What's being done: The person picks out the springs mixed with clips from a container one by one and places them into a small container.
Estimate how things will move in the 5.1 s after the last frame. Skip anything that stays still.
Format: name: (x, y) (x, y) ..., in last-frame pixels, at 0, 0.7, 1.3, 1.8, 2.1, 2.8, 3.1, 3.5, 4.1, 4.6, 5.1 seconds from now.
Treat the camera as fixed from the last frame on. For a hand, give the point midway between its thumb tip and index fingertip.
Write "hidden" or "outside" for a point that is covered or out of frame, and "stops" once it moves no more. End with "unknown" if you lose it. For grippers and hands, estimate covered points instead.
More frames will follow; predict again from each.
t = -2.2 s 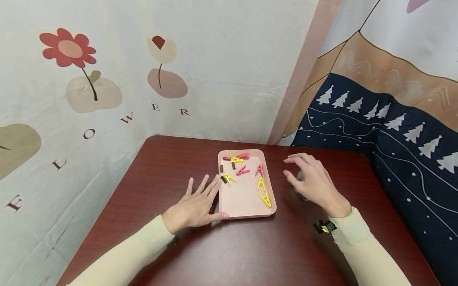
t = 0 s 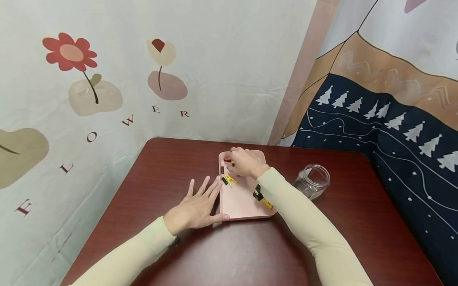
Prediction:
small red spring: (228, 160) (225, 162) (226, 164) (227, 164) (229, 165) (238, 166) (244, 168) (257, 169) (282, 169) (302, 168) (309, 169)
right hand: (220, 163) (218, 165) (220, 167) (220, 168) (221, 169) (231, 170) (237, 172) (250, 173) (276, 171) (295, 170) (304, 170)

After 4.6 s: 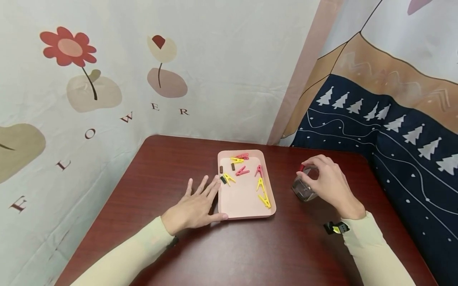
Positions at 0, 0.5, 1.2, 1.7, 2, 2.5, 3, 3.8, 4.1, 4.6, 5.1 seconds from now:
right hand: (295, 170) (303, 171) (304, 169) (303, 169) (302, 169) (301, 168) (291, 166) (258, 162) (250, 160) (237, 162) (228, 164)

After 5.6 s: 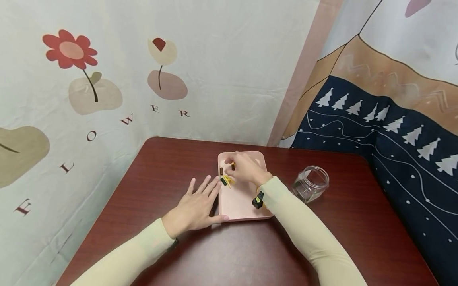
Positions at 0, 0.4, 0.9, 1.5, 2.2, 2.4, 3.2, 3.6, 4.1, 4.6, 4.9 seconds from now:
small brown spring: (221, 171) (221, 171) (222, 170) (223, 170) (225, 169) (226, 168) (229, 169) (230, 170) (233, 170) (241, 170) (247, 169)
right hand: (220, 167) (215, 170) (215, 172) (216, 171) (219, 171) (219, 170) (223, 170) (224, 172) (227, 173) (235, 174) (240, 173)

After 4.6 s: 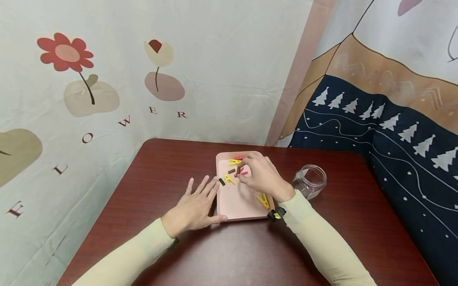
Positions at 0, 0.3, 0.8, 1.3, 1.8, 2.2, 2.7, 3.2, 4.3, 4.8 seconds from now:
small brown spring: (238, 170) (244, 169) (257, 168) (272, 169) (290, 169) (304, 169) (308, 170) hidden hidden hidden
right hand: (232, 174) (238, 173) (251, 172) (266, 172) (285, 171) (301, 172) (303, 172) (302, 171) (296, 170) (278, 167)

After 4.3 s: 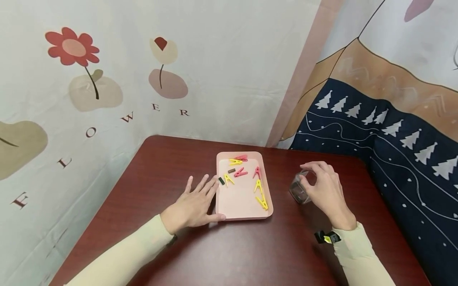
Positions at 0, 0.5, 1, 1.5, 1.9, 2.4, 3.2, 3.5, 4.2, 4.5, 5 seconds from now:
right hand: (296, 172) (278, 168) (259, 165) (242, 162) (236, 162) (229, 164) (225, 171) (225, 172) (225, 170) (225, 170) (225, 166)

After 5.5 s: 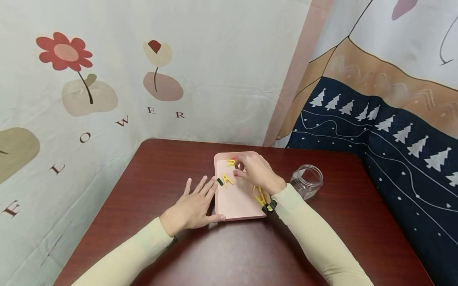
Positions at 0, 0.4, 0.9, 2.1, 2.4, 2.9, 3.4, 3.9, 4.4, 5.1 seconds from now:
small brown spring: (237, 166) (241, 166) (248, 166) (283, 165) (298, 165) (304, 167) hidden hidden hidden hidden
right hand: (228, 170) (232, 172) (240, 171) (276, 166) (289, 166) (297, 168) (296, 170) (297, 169) (293, 168) (290, 168)

